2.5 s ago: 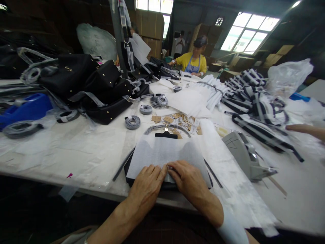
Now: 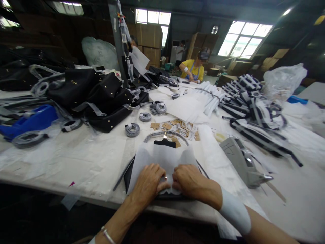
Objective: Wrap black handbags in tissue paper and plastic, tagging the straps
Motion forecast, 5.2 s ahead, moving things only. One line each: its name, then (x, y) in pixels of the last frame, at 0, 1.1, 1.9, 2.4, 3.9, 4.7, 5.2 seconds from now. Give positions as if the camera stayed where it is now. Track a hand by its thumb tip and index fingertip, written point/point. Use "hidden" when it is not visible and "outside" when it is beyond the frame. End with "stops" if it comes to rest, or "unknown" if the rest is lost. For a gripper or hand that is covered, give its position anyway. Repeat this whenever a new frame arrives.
left hand: (168, 184)/(164, 177) (169, 191)/(168, 166) (170, 192)/(168, 165) (160, 176)/(163, 161) (162, 158)/(159, 158) (153, 156)/(156, 154) (164, 181)/(170, 178)
right hand: (175, 183)/(178, 184) (168, 165)/(166, 165) (165, 151)/(162, 143) (162, 165)/(164, 160) (169, 151)/(174, 137) (165, 169)/(165, 165) (164, 169)/(164, 169)

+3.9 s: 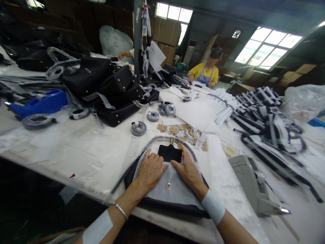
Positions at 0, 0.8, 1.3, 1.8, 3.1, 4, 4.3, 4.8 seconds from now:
left hand: (167, 165)/(163, 164) (158, 162)/(162, 160) (167, 193)/(174, 190) (167, 204)/(174, 192) (162, 217)/(173, 202) (161, 183)/(161, 169) (156, 176)/(155, 159) (139, 167)/(135, 160)
right hand: (174, 159)/(182, 144) (170, 179)/(170, 175) (169, 179)/(168, 178) (170, 182)/(170, 183) (167, 193)/(168, 193) (169, 189)/(171, 168) (170, 190)/(176, 167) (170, 218)/(168, 185)

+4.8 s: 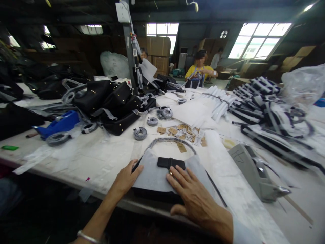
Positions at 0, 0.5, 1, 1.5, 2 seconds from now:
left hand: (142, 165)/(139, 160) (142, 176)/(145, 178) (143, 177)/(143, 173) (148, 184)/(146, 170) (131, 174)/(123, 161)
right hand: (172, 206)/(167, 176) (180, 193)/(170, 178) (175, 192)/(169, 180) (181, 188)/(170, 178) (181, 186)/(169, 178)

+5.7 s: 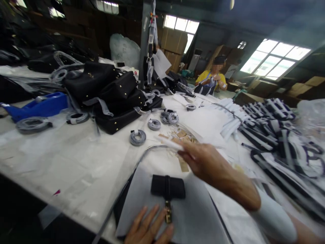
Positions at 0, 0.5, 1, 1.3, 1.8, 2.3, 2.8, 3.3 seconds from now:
rectangular white foam pad: (172, 144) (157, 217) (161, 225) (161, 226) (166, 223) (167, 225) (169, 226) (170, 226)
left hand: (164, 243)/(172, 230) outside/(173, 232) outside/(169, 242) outside outside outside outside/(168, 224) outside/(174, 239)
right hand: (179, 155)/(174, 152) (171, 234)/(169, 211) outside/(160, 225) outside/(158, 225) outside/(164, 222) outside/(161, 226) outside/(167, 223) outside/(170, 225)

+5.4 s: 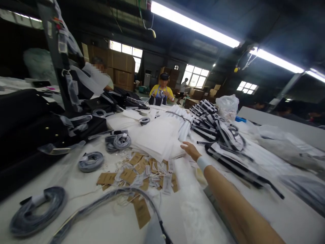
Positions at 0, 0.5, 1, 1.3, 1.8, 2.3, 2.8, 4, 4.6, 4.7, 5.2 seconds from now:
white tissue paper sheet: (152, 235) (152, 235) (152, 235) (152, 235) outside outside outside hidden hidden hidden hidden
rolled white foam tube: (184, 132) (187, 135) (207, 166) hidden hidden hidden hidden hidden hidden hidden hidden
right hand: (181, 145)/(182, 144) (184, 143)/(185, 144) (250, 178)/(244, 171) unknown

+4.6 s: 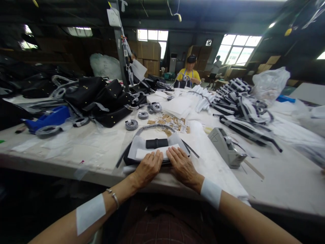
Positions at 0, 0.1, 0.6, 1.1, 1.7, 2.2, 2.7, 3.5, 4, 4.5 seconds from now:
black handbag with gold clasp: (157, 149) (157, 148) (154, 145) (152, 146) (150, 144) (149, 143) (148, 141) (146, 137) (141, 131) (144, 140)
white tissue paper sheet: (154, 148) (154, 148) (154, 148) (154, 148) (154, 148) (154, 148) (144, 125) (136, 122) (139, 113) (131, 123)
rectangular white foam pad: (158, 153) (158, 152) (153, 146) (151, 148) (148, 146) (146, 144) (145, 143) (139, 134) (136, 128) (142, 138)
rolled white foam tube: (155, 165) (155, 165) (155, 165) (155, 165) (155, 165) (155, 165) (160, 148) (149, 137) (144, 131) (149, 145)
long translucent wrapping strip: hidden hidden hidden hidden (204, 155) (203, 161) (205, 161) (173, 169) (171, 170) (169, 172)
left hand: (157, 161)/(163, 154) (157, 160)/(162, 152) (154, 156)/(161, 147) (153, 155)/(160, 150) (147, 155)/(155, 146) unknown
right hand: (171, 163)/(166, 152) (171, 165)/(166, 151) (166, 153)/(161, 148) (162, 154)/(160, 151) (211, 131)/(209, 133) (201, 129)/(203, 126) (201, 126)/(203, 127) (171, 164)/(169, 153) unknown

